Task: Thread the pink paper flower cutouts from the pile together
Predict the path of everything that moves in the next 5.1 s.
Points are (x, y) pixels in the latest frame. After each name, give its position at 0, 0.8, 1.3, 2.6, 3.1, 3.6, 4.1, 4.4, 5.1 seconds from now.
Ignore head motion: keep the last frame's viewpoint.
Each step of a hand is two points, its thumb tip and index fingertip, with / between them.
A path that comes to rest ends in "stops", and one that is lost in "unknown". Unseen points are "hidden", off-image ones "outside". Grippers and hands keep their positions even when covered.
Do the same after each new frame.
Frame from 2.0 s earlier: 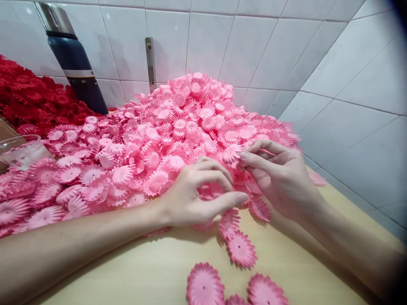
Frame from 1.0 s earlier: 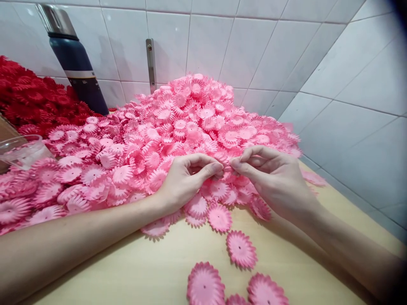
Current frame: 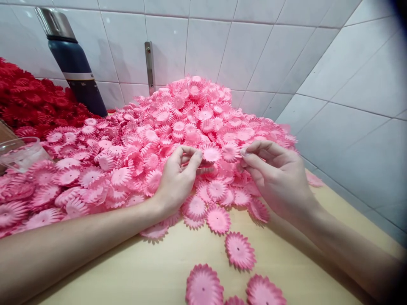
small pink flower cutout stack: (231, 152) (226, 159) (226, 161) (227, 162) (225, 160) (228, 167) (225, 164) (222, 167) (198, 154)
left hand: (207, 152)/(202, 157) (218, 162)/(214, 173) (210, 154)/(210, 169) (206, 160)/(212, 141) (221, 171)/(213, 145) (229, 173)/(226, 170) (225, 169)/(225, 166) (224, 169)/(207, 161) (200, 143)/(186, 168)
right hand: (242, 153)/(247, 154) (237, 160)/(241, 158) (236, 160)/(240, 158) (236, 162)/(239, 161) (235, 162)/(239, 159) (224, 178)/(228, 173) (228, 167)/(236, 164) (224, 173)/(233, 164) (203, 157)/(199, 146)

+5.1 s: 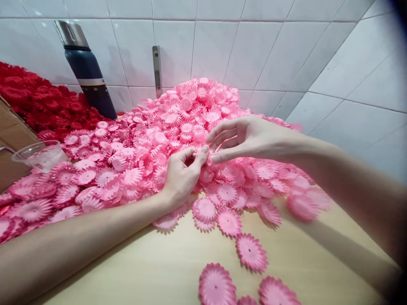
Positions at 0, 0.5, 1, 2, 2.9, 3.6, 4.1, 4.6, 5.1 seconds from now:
small pink flower cutout stack: (207, 155) (210, 156) (212, 142) (219, 142) (226, 138) hidden hidden hidden hidden
medium dark-edged pink flower stack: (251, 252) (251, 252) (251, 252) (251, 252) (251, 252) (251, 252) (239, 201) (228, 158) (222, 164)
left hand: (209, 144)/(195, 169) (219, 143)/(203, 166) (218, 147)/(205, 168) (223, 152)/(213, 160) (225, 158)/(211, 165) (226, 162)/(220, 161) (217, 159)/(219, 154) (233, 166)/(236, 155) (232, 177)/(232, 163)

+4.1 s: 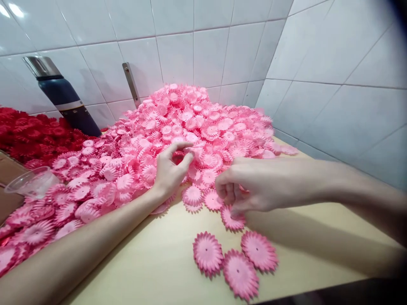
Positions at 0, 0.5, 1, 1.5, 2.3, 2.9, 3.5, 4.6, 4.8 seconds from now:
medium dark-edged pink flower stack: (217, 181) (202, 149) (201, 155) (192, 157) (190, 160) (206, 176) (215, 213) stops
small bright pink flower stack: (214, 200) (214, 200) (214, 200) (214, 200) (210, 149) (218, 126) (209, 149) (204, 150) (203, 153)
left hand: (195, 152)/(196, 147) (205, 154)/(207, 145) (209, 164)/(207, 153) (204, 155)/(201, 157) (188, 159)/(193, 150) (216, 184)/(217, 165) (210, 157)/(200, 163) (212, 160)/(209, 161) (206, 152)/(202, 157)

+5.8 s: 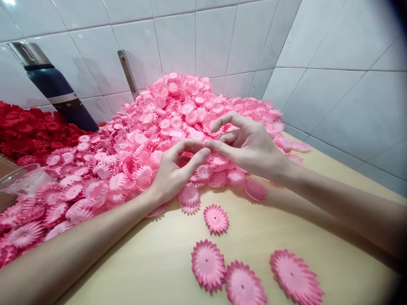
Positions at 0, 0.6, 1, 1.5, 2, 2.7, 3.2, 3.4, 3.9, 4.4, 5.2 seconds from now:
small bright pink flower stack: (207, 142) (205, 150) (202, 146) (221, 127) (223, 125) (216, 138) (207, 145) (205, 148) (206, 155) (212, 142) (209, 148)
left hand: (208, 152)/(207, 150) (207, 155)/(205, 151) (190, 142)/(186, 146) (204, 158)/(209, 150) (229, 212)/(265, 204) (212, 156)/(212, 165) (214, 162)/(211, 159) (214, 161)/(211, 161) (214, 162)/(209, 164) (176, 139)/(175, 145) (211, 164)/(207, 152)
right hand: (203, 149)/(214, 138) (202, 161)/(209, 151) (200, 161)/(209, 146) (220, 124)/(227, 122) (217, 128)/(225, 119) (212, 139)/(216, 125) (203, 155)/(216, 150) (203, 158)/(214, 156) (204, 167)/(211, 159) (211, 146)/(225, 140) (208, 149)/(213, 140)

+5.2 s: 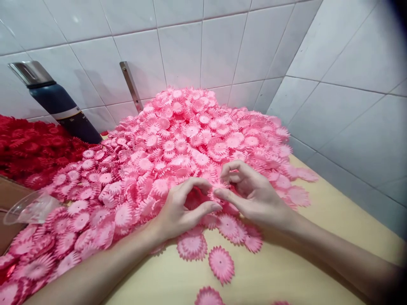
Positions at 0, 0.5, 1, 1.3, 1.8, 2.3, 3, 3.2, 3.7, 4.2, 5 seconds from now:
small bright pink flower stack: (216, 190) (218, 198) (213, 191) (218, 185) (214, 186) (213, 196) (228, 172) (208, 175) (215, 189) (214, 190) (214, 182)
left hand: (217, 205)/(214, 191) (222, 208)/(219, 206) (216, 196)/(213, 198) (191, 177)/(194, 184) (208, 189)/(207, 187) (226, 216)/(217, 209) (182, 172)/(184, 181) (195, 177)/(190, 177) (217, 199)/(212, 192) (226, 213)/(217, 204) (182, 169)/(178, 171)
right hand: (215, 191)/(220, 181) (212, 206)/(225, 202) (212, 204)/(212, 205) (217, 190)/(228, 187) (215, 193)/(224, 183) (211, 199)/(223, 198) (223, 175)/(237, 180) (216, 184)/(218, 179) (217, 192)/(226, 186) (215, 193)/(224, 194) (216, 189)/(223, 187)

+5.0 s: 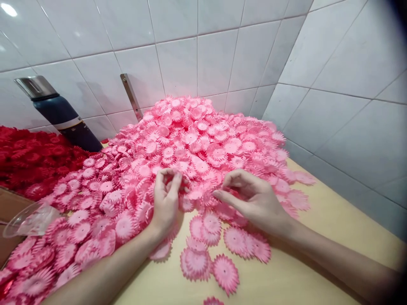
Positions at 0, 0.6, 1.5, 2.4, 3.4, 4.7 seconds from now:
small bright pink flower stack: (215, 188) (216, 196) (215, 202) (227, 172) (214, 196) (219, 185)
left hand: (182, 176)/(179, 178) (214, 202)/(212, 199) (217, 205)/(217, 209) (193, 184)/(190, 184) (219, 206)/(219, 206) (195, 188)/(195, 187)
right hand: (217, 195)/(223, 193) (214, 201)/(220, 192) (212, 206)/(222, 204) (226, 172)/(230, 174) (215, 200)/(224, 197) (218, 190)/(223, 181)

